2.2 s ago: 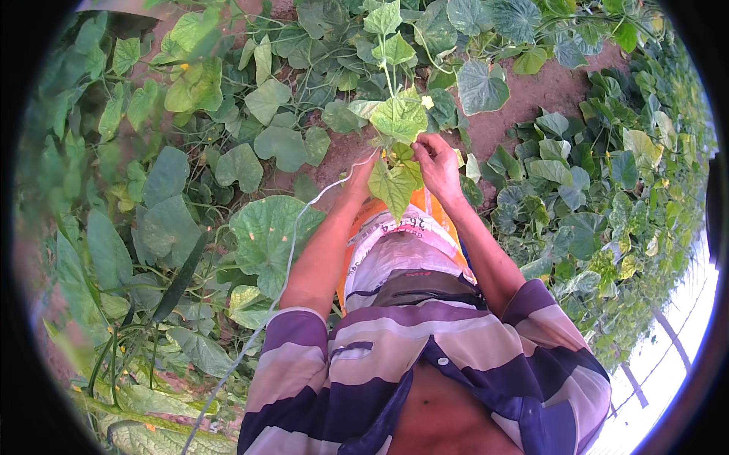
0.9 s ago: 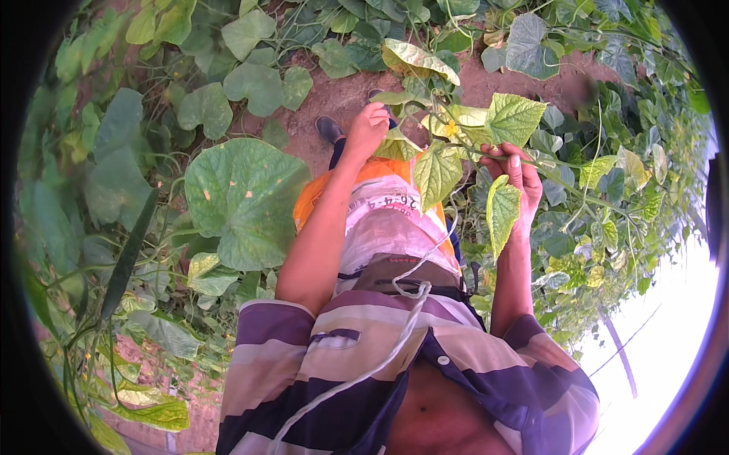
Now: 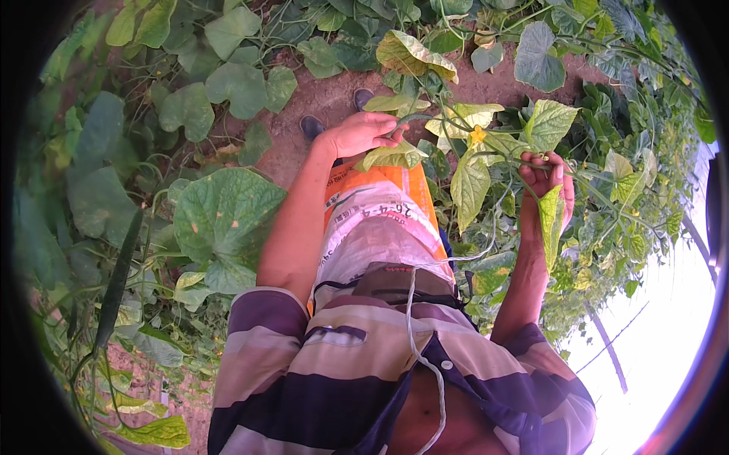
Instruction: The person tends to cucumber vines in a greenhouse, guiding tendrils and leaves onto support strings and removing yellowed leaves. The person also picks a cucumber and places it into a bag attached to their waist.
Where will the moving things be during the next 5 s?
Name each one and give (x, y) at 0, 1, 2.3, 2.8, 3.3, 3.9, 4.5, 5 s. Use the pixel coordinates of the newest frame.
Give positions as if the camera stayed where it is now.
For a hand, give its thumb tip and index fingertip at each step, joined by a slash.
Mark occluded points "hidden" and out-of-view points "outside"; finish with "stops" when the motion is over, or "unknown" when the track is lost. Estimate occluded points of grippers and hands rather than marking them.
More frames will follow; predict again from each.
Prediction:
cucumber vine with yellow-green leaves: (473, 142) (480, 150) (498, 137) (486, 125) (468, 73) (448, 91) (485, 119) (488, 143)
white support string: (412, 279) (412, 279) (359, 429) outside hidden hidden hidden hidden
left hand: (392, 124)/(404, 127) (434, 134)/(437, 115) (438, 136)/(449, 105) (444, 121)/(451, 101) (386, 131)/(390, 97) (430, 78)/(416, 50) (453, 107)/(450, 84) (432, 110)/(434, 84)
right hand: (562, 171)/(548, 154) (533, 180)/(521, 166) (550, 118)/(532, 105) (527, 74)/(501, 60) (476, 58)/(465, 45) (420, 94)/(411, 69) (476, 132)/(469, 119) (475, 217)/(455, 183)

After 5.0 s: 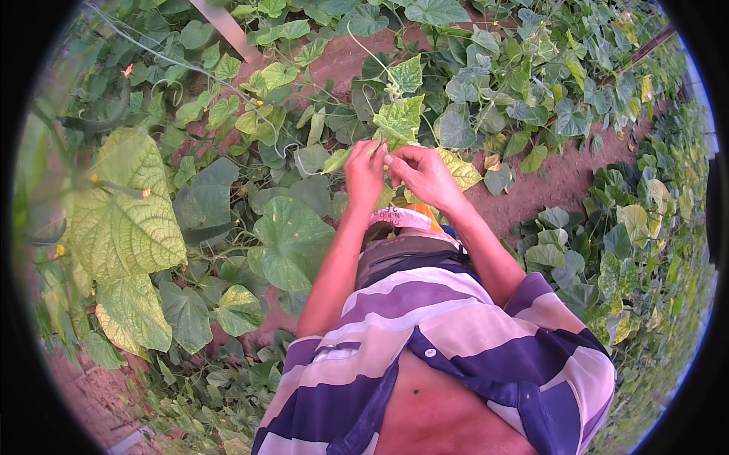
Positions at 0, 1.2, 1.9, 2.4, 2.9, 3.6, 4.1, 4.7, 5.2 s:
cucumber vine with yellow-green leaves: (401, 154) (404, 143) (406, 140) (415, 163) (389, 149) (419, 161) (409, 166) (382, 124) (401, 48)
white support string: (273, 131) (273, 131) (273, 131) (273, 131) (402, 15) hidden hidden hidden (661, 172)
left hand: (382, 151)/(381, 142) (382, 127)/(385, 130) (377, 124)/(380, 122) (381, 144)/(383, 139) (365, 132)/(366, 128) (391, 141)/(393, 132) (375, 146)/(377, 135) (348, 68)/(350, 60) outside
right hand: (387, 166)/(387, 168) (393, 157)/(390, 160) (384, 228)/(379, 215) outside (431, 98)/(429, 75) unknown

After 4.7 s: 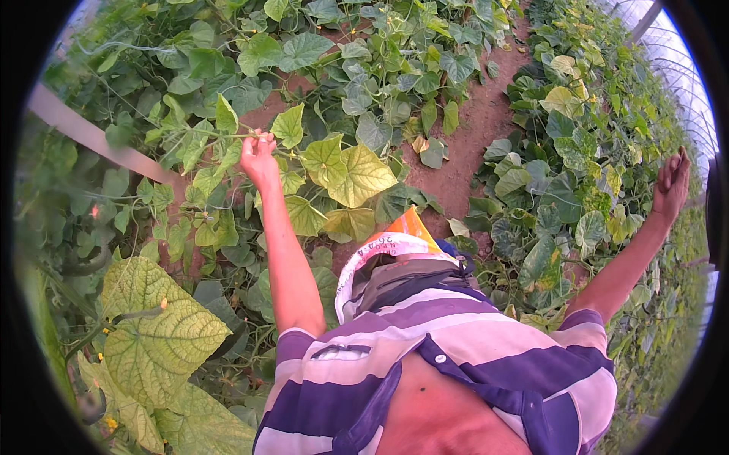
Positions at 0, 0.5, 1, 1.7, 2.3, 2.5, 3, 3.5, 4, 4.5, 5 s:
cucumber vine with yellow-green leaves: (313, 165) (293, 98) (331, 95) (283, 175) (341, 342) (333, 310) (347, 286) (354, 294) (367, 346) (344, 351) (333, 277)
white support string: hidden (529, 39) (269, 106) (194, 91) hidden hidden hidden hidden hidden hidden hidden
left hand: (262, 137)/(260, 130) (243, 49)/(240, 44) (303, 79)/(301, 75) (158, 201)/(152, 192) outside (214, 437)/(201, 436) (362, 325)/(349, 320) (378, 335)/(365, 336) (364, 390)/(364, 386) (303, 403)/(318, 400) (309, 298)/(306, 293)
right hand: (686, 162)/(678, 145) (496, 138)/(488, 136) (419, 159)/(416, 160) (364, 192)/(361, 192) (339, 275)/(329, 276) (382, 272)/(372, 275) (378, 270)/(365, 267) (369, 286)/(359, 288) (357, 263)/(338, 270) (377, 276)/(376, 268) (335, 243)/(361, 242)

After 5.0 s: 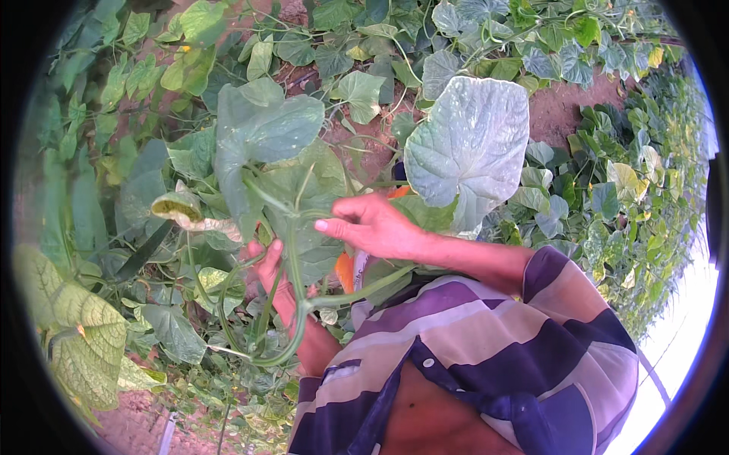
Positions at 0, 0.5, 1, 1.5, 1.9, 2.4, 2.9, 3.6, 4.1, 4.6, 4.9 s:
cucumber vine with yellow-green leaves: (298, 245) (281, 250) (284, 285) (316, 225) (381, 184) (421, 194) (471, 215) (523, 176) (578, 125) (541, 150) (541, 150)
left hand: (262, 243)/(261, 226) (336, 248)/(327, 239) (322, 303)/(316, 293) (349, 229)/(342, 208) (394, 219)/(382, 202) (425, 224)/(418, 206) (455, 189)/(474, 165) (365, 185)/(365, 167) (444, 173)/(437, 169) (499, 135)/(498, 136) (485, 99)/(487, 96)
right hand: (319, 227)/(355, 235) (254, 253)/(264, 232) (312, 268)/(298, 245) (366, 233)/(345, 195) (441, 197)/(423, 188) (463, 220)/(452, 208) (498, 234)/(498, 220) (548, 208)/(545, 204) (615, 144)/(612, 142) (519, 131)/(516, 131) (466, 127)/(464, 126)

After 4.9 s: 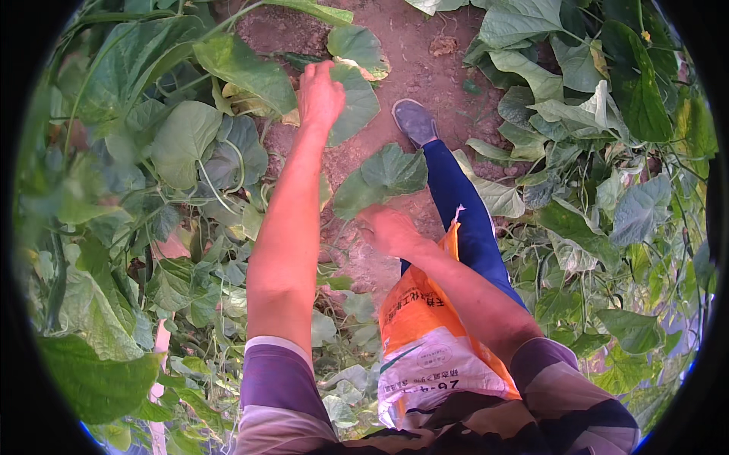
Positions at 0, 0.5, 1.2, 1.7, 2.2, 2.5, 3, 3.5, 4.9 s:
pale green streaked cucumber: (305, 61) (305, 61) (306, 96) (324, 120) (341, 281) (322, 447) outside outside hidden
left hand: (335, 82)/(331, 66) (321, 72)/(309, 70) (252, 68)/(270, 58) (285, 74)/(292, 65) (290, 204)/(300, 197) (242, 365)/(246, 359) (378, 413)/(357, 407) (366, 408)/(362, 402) (365, 406)/(363, 403)
right hand: (365, 229)/(365, 219) (353, 195)/(354, 190) (353, 192)/(353, 189) (358, 195)/(356, 191) (372, 275)/(370, 263) (363, 409)/(351, 361) outside outside (388, 411)/(384, 405)

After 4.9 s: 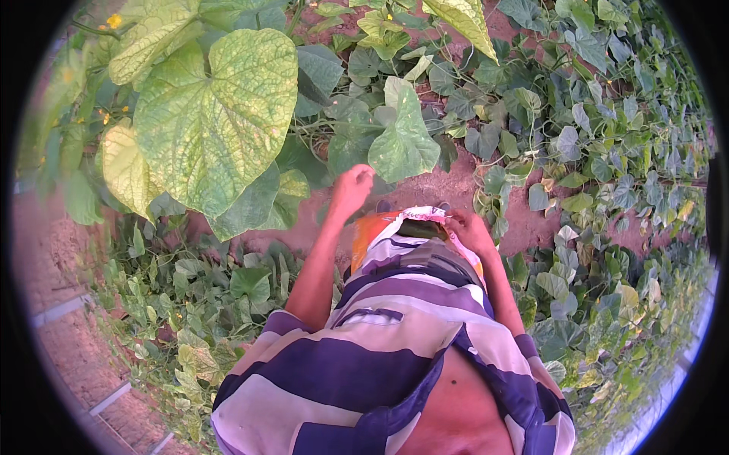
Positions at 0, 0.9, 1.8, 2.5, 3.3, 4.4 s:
cucumber vine with dark fruit and yellow flowers: (211, 119) (211, 119) (259, 121) (265, 145) (277, 127) (293, 50)
white support string: hidden hidden hidden (303, 163) (317, 146) (559, 250)
left hand: (368, 176)/(371, 174) (297, 119)/(267, 113) (274, 135)/(273, 131) (285, 135)/(292, 144) (292, 134)/(301, 144) (311, 142)/(311, 147)
right hand: (449, 221)/(449, 215) (451, 203)/(447, 197) (390, 145)/(386, 146) (338, 142)/(338, 142) (340, 142)/(338, 136) (299, 64)/(312, 60)

